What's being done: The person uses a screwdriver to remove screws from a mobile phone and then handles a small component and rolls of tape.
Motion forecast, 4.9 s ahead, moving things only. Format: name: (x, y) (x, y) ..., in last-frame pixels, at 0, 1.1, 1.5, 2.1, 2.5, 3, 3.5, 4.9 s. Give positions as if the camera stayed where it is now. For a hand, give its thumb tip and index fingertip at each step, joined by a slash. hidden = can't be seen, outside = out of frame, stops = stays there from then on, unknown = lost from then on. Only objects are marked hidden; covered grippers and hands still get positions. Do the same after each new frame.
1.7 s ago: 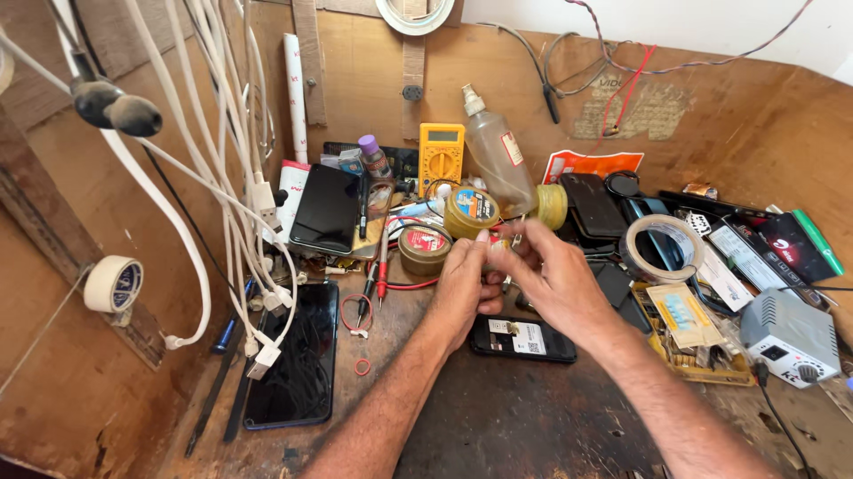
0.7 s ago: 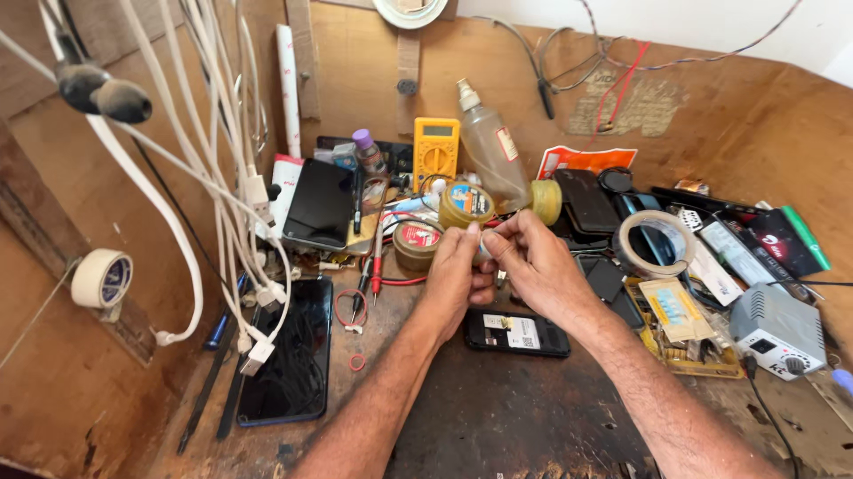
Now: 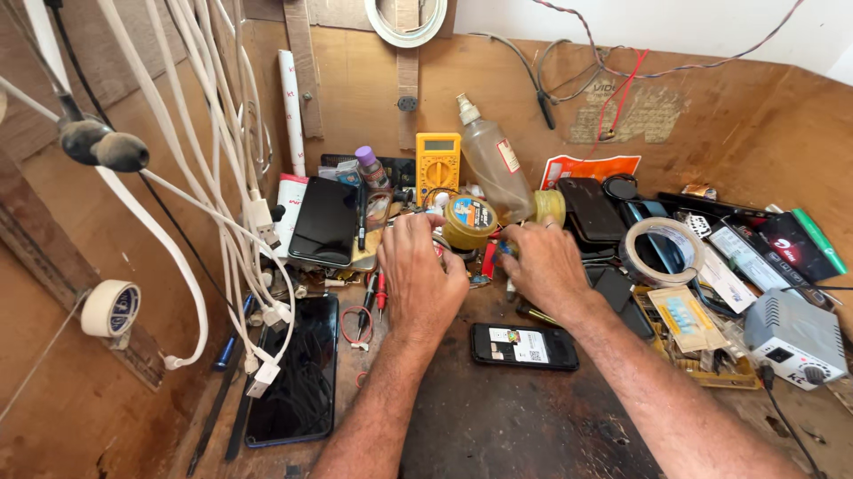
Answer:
yellowish round tin with blue label: (469, 221) (466, 219) (478, 205) (476, 252) (473, 255) (474, 241) (497, 251) (469, 222)
left hand: (445, 253)/(437, 223) (426, 264)/(407, 210) (418, 210)/(438, 192) (443, 231)/(471, 220) (441, 235)/(471, 226) (473, 228)/(476, 229) (501, 248)/(505, 256) (443, 283)/(406, 235)
right hand: (504, 260)/(507, 240) (449, 240)/(469, 188) (475, 228)/(488, 174) (473, 285)/(472, 212) (467, 288)/(469, 217) (506, 238)/(500, 225) (529, 249)/(511, 251) (454, 238)/(484, 199)

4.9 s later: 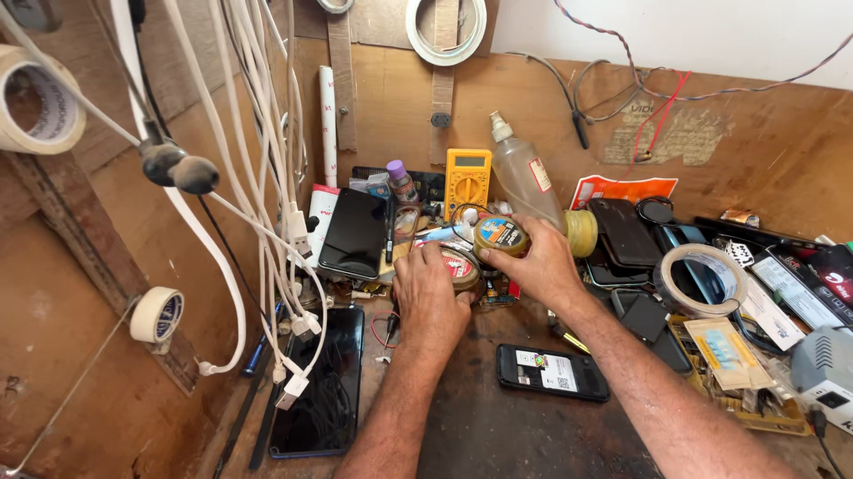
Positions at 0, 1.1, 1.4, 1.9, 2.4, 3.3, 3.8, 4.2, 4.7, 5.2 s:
brown round tin with red label: (456, 270) (466, 237) (507, 215) (512, 219) (510, 211) (508, 209) (506, 206) (506, 206) (498, 205) (504, 217)
left hand: (471, 299)/(436, 249) (493, 249)/(436, 210) (520, 232)/(486, 190) (519, 259)/(483, 182) (520, 231)/(490, 187) (524, 225)/(488, 175) (517, 227)/(455, 175) (494, 247)/(474, 211) (526, 237)/(468, 208) (521, 252)/(477, 207)
right hand: (484, 254)/(515, 216) (556, 270)/(586, 236) (613, 298)/(632, 284) (644, 296)/(662, 290) (635, 296)/(650, 289) (630, 299)/(642, 293) stops

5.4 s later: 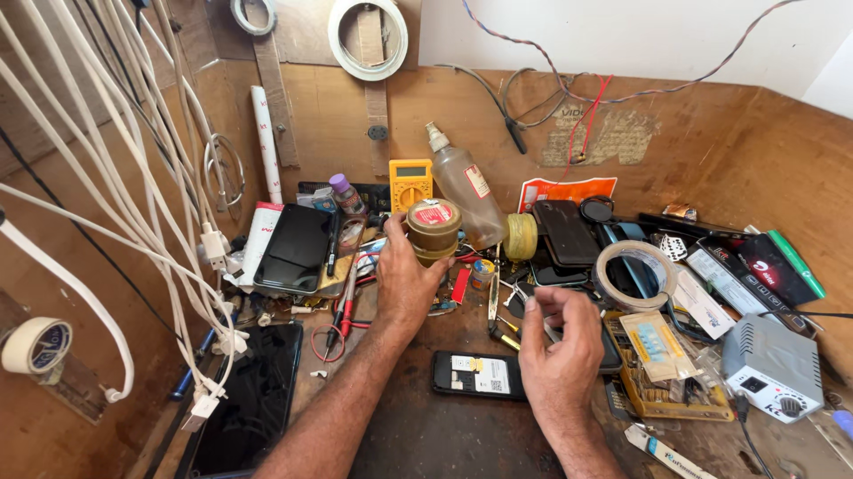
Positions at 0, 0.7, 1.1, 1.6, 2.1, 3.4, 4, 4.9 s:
yellow round tin with yellow label: (520, 237) (520, 237) (520, 237) (520, 237) (520, 237) (520, 237) (520, 229) (415, 191)
left hand: (453, 256)/(409, 216) (452, 265)/(398, 215) (454, 244)/(401, 218) (444, 274)/(406, 222) (444, 271)/(404, 217) (459, 265)/(391, 222) (438, 242)/(393, 197) (428, 253)/(382, 200)
right hand: (532, 302)/(542, 298) (527, 304)/(536, 298) (528, 305)/(537, 299) (528, 303)/(535, 297) (529, 304)/(536, 301) (529, 303)/(538, 298) (511, 237)/(542, 221) (433, 218)/(422, 186)

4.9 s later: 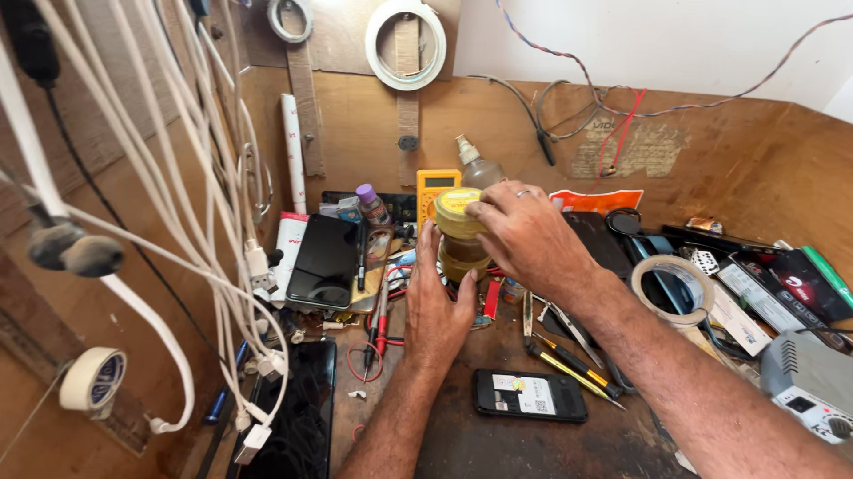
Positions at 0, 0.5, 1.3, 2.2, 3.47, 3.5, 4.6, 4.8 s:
yellowish round tin with blue label: (465, 262) (465, 262) (465, 262) (465, 262) (480, 255) (480, 255) (414, 220) (415, 222)
brown round tin with red label: (462, 242) (462, 242) (462, 242) (462, 242) (478, 231) (478, 231) (416, 192) (416, 195)
yellow round tin with yellow label: (460, 212) (435, 203) (390, 242) (381, 225) (404, 237) stops
left hand: (471, 274)/(426, 220) (469, 278)/(432, 223) (387, 247)/(355, 228) (361, 207)/(380, 227) (495, 255)/(457, 221) (494, 254)/(459, 220) (427, 229)/(392, 163) (430, 224)/(389, 166)
right hand: (480, 239)/(471, 207) (496, 239)/(495, 206) (540, 283)/(547, 265) (541, 297)/(552, 286) stops

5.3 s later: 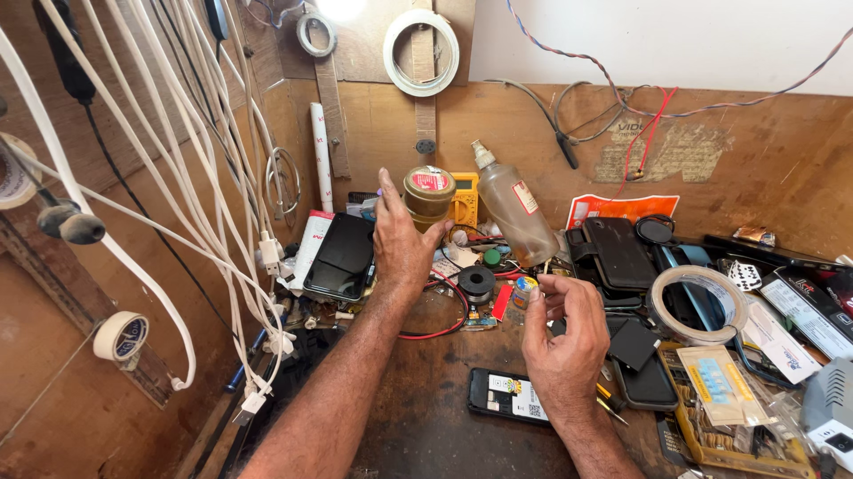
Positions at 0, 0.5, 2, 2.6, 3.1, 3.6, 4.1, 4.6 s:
black phone with open back and white label: (517, 398) (517, 398) (481, 329) (448, 320) (432, 307) (481, 342) (487, 340) (465, 289)
yellow screwdriver with black cap: hidden hidden (533, 367) (533, 367) (446, 344) (535, 304) (526, 296) (493, 322)
left hand: (449, 221)/(376, 168) (496, 290)/(467, 248) (500, 316)/(493, 303) (430, 278)/(443, 278) (409, 270)/(423, 271) (488, 305)/(495, 290) (489, 303)/(495, 291) (439, 278)/(426, 271)
right hand: (535, 292)/(543, 282) (539, 292)/(546, 282) (570, 313)/(572, 314) (552, 336)/(563, 333) (462, 361)/(475, 349) (551, 304)/(540, 311) (540, 294)/(532, 299) (516, 326)/(503, 334)

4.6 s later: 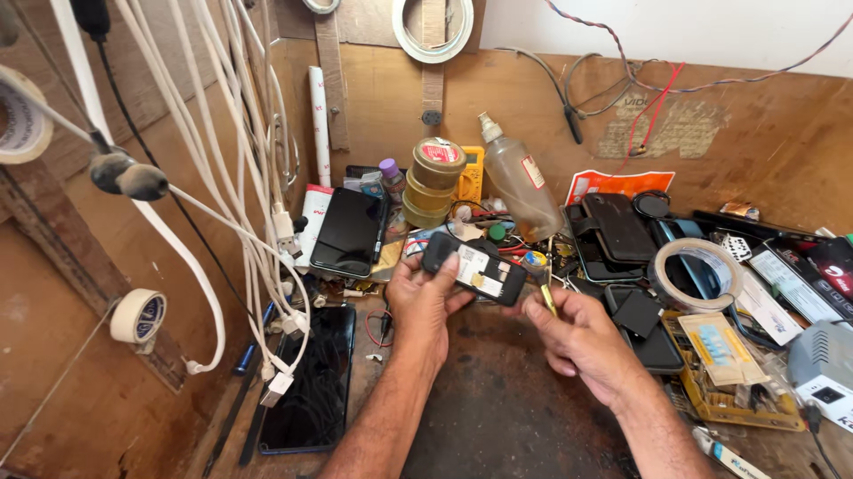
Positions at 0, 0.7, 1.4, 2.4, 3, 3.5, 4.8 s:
black phone with open back and white label: (476, 270) (509, 338) (506, 306) (502, 326) (510, 319) (533, 327) (536, 329)
yellow screwdriver with black cap: (548, 299) (546, 287) (554, 291) (564, 286) (558, 293) (520, 269) (524, 269)
left hand: (452, 259)/(437, 252) (519, 310)/(518, 280) (500, 284)/(479, 261) (483, 281)/(476, 277) (489, 281)/(493, 272) (506, 298)/(503, 289) (508, 300)/(508, 288)
right hand: (533, 307)/(519, 315) (527, 288)/(523, 291) (535, 292)/(531, 294) (553, 279)/(545, 288) (551, 285)/(543, 288) (512, 268)/(513, 269) (522, 270)/(517, 268)

